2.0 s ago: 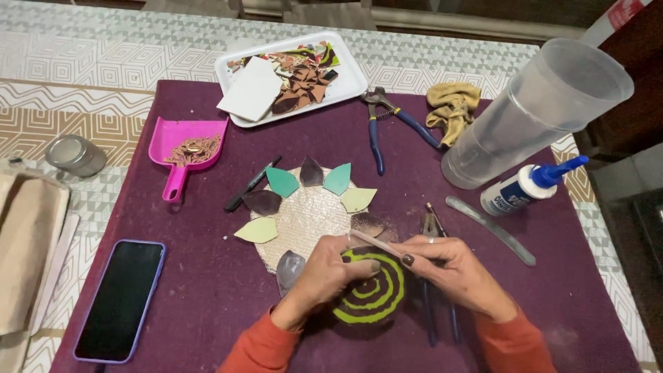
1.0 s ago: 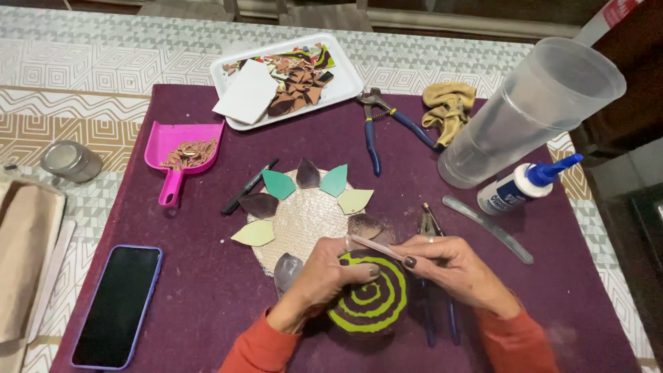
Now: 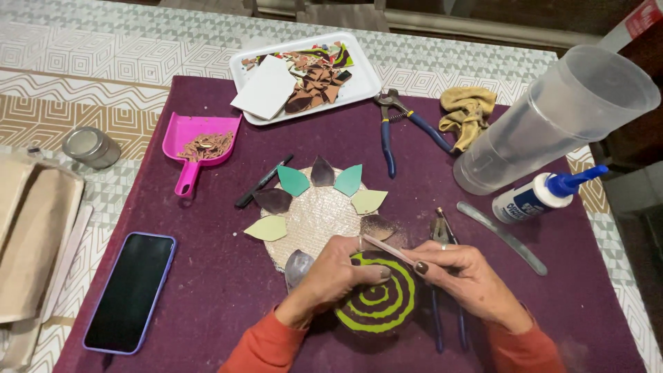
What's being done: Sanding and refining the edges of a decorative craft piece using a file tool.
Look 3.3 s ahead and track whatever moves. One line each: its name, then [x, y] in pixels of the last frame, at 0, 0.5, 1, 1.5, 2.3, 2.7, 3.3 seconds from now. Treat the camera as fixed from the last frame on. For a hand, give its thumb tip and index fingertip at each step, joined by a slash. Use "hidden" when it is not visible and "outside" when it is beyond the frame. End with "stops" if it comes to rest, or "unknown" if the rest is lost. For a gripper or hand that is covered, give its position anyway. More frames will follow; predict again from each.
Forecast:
round dark tile with green spiral: [375, 292] [370, 281] [368, 282] [365, 267] [366, 271] [357, 262] [359, 254]
pale pink nail file: [392, 251] [399, 247] [393, 248] [402, 239] [392, 235] [400, 240] [411, 222]
left hand: [383, 274]/[394, 252] [372, 262]/[384, 246] [375, 263]/[386, 247] [366, 246]/[368, 233] [369, 251]/[372, 237] [356, 239]/[361, 225] [358, 233]/[358, 218]
right hand: [420, 272]/[401, 256] [424, 267]/[404, 252] [421, 270]/[402, 254] [429, 258]/[411, 242] [418, 257]/[400, 242] [424, 264]/[407, 247] [422, 257]/[417, 227]

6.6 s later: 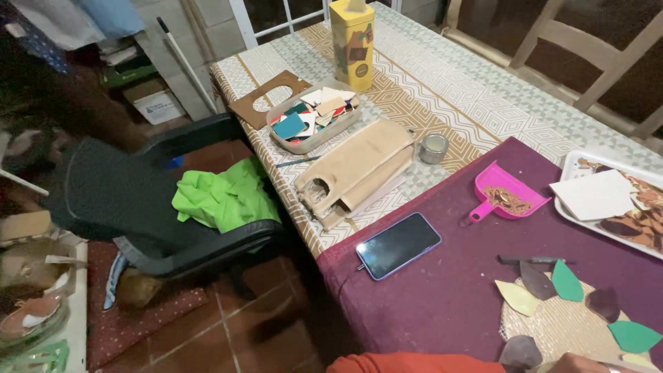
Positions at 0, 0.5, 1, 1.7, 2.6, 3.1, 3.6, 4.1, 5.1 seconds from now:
round dark tile with green spiral: hidden hidden hidden [556, 339] outside outside outside outside outside

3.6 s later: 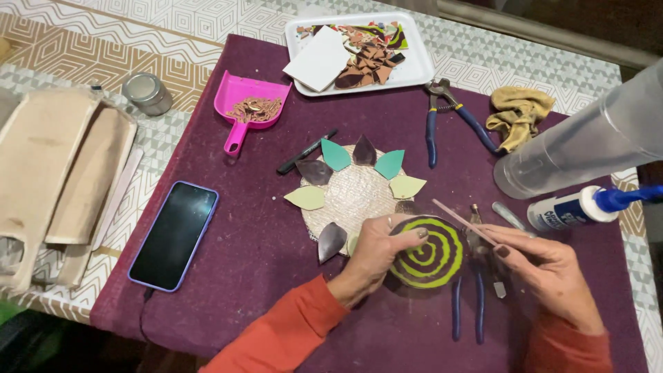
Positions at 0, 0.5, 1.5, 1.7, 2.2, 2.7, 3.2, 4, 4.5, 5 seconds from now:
round dark tile with green spiral: [425, 252] [427, 254] [424, 263] [422, 264] [420, 274] [415, 269] [421, 279] [412, 269] [394, 239] [403, 245]
pale pink nail file: [464, 222] [464, 227] [454, 236] [444, 233] [440, 238] [442, 240] [428, 240] [429, 233] [458, 239] [460, 218]
left hand: [422, 237]/[428, 228] [425, 237]/[431, 225] [425, 242]/[432, 229] [426, 244]/[435, 232] [427, 251]/[437, 237] [425, 253]/[435, 235] [429, 258]/[438, 242] [419, 246]/[431, 231] [403, 227]/[407, 215] [405, 225]/[407, 215]
right hand: [500, 251]/[487, 229] [501, 248]/[486, 236] [486, 261]/[472, 245] [484, 261]/[468, 245] [474, 266]/[458, 251] [474, 264]/[461, 250] [471, 263]/[457, 249] [466, 262]/[452, 245] [503, 260]/[491, 247] [490, 247]/[479, 229]

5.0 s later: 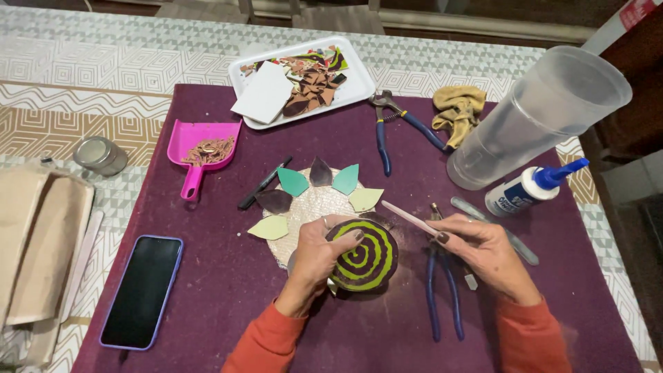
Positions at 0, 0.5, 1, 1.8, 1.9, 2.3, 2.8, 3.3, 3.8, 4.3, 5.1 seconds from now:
round dark tile with green spiral: [359, 255] [375, 282] [377, 284] [323, 224] [284, 204] [228, 184] [292, 205] [303, 204] [347, 232] [360, 253] [352, 249]
pale pink nail file: [410, 219] [394, 245] [383, 244] [421, 218] [430, 201] [419, 199] [428, 191] [425, 192] [405, 213] [391, 228] [390, 229]
left hand: [358, 235]/[359, 225] [380, 263]/[385, 239] [379, 264]/[369, 217] [312, 214]/[300, 184] [267, 196]/[258, 173] [200, 194]/[211, 170] [278, 198]/[279, 176] [294, 202]/[289, 180] [342, 223]/[344, 210] [362, 244]/[361, 233] [359, 241]/[358, 232]
right hand: [441, 241]/[429, 226] [432, 261]/[416, 251] [420, 260]/[405, 250] [455, 240]/[441, 226] [458, 226]/[445, 212] [446, 224]/[437, 210] [449, 219]/[443, 204] [447, 221]/[441, 206] [430, 239]/[419, 219] [423, 252]/[412, 237] [421, 254]/[409, 236]

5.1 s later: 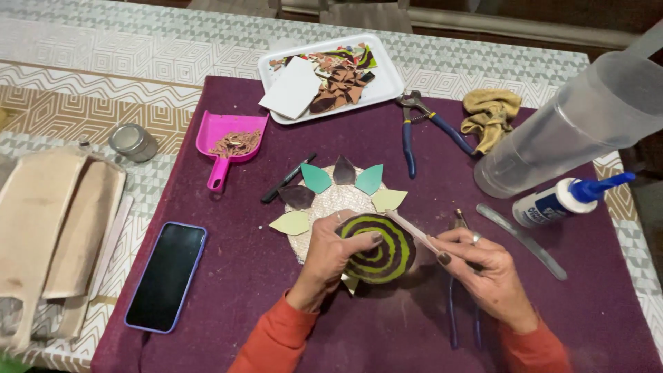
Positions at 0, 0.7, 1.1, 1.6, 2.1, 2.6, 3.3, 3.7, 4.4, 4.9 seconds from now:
round dark tile with green spiral: [374, 249] [393, 269] [368, 238] [373, 242] [382, 250] [369, 236] [374, 239] [387, 261] [384, 270] [381, 275]
pale pink nail file: [413, 231] [402, 232] [451, 217] [416, 227] [411, 222] [414, 227] [428, 229] [427, 245] [418, 247] [410, 247]
left hand: [382, 241]/[381, 232] [394, 255]/[395, 241] [369, 226]/[366, 216] [376, 232]/[373, 225] [376, 233]/[374, 222] [371, 227]/[368, 218] [369, 225]/[367, 218] [390, 253]/[389, 246] [392, 261]/[392, 252] [395, 271]/[404, 252]
right hand: [444, 259]/[433, 240] [437, 261]/[426, 243] [480, 247]/[467, 230] [440, 256]/[428, 239] [435, 254]/[427, 235] [438, 256]/[429, 236] [456, 256]/[446, 239] [460, 271]/[446, 252] [454, 274]/[437, 256] [447, 275]/[431, 258]

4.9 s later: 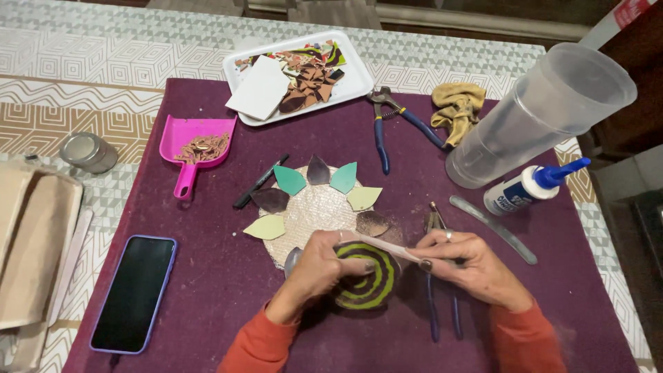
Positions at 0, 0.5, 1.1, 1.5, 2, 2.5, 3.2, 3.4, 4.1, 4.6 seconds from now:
round dark tile with green spiral: [360, 276] [364, 273] [347, 248] [336, 234] [349, 241] [362, 257] [356, 253] [356, 252] [364, 258] [362, 260]
pale pink nail file: [387, 246] [379, 240] [397, 232] [408, 212] [389, 218] [387, 220] [387, 224] [386, 221] [387, 222] [392, 231]
left hand: [374, 271]/[382, 251] [370, 262]/[377, 242] [354, 241]/[355, 228] [332, 220]/[328, 209] [347, 226]/[343, 215] [363, 242]/[359, 230] [357, 239]/[354, 226] [355, 237]/[352, 224] [362, 244]/[360, 228] [362, 245]/[361, 229]
right hand: [425, 271]/[408, 255] [417, 262]/[401, 248] [432, 259]/[417, 243] [437, 240]/[426, 221] [417, 246]/[403, 228] [415, 250]/[399, 234] [416, 256]/[400, 239] [413, 253]/[399, 236] [416, 257]/[402, 238] [422, 261]/[406, 243]

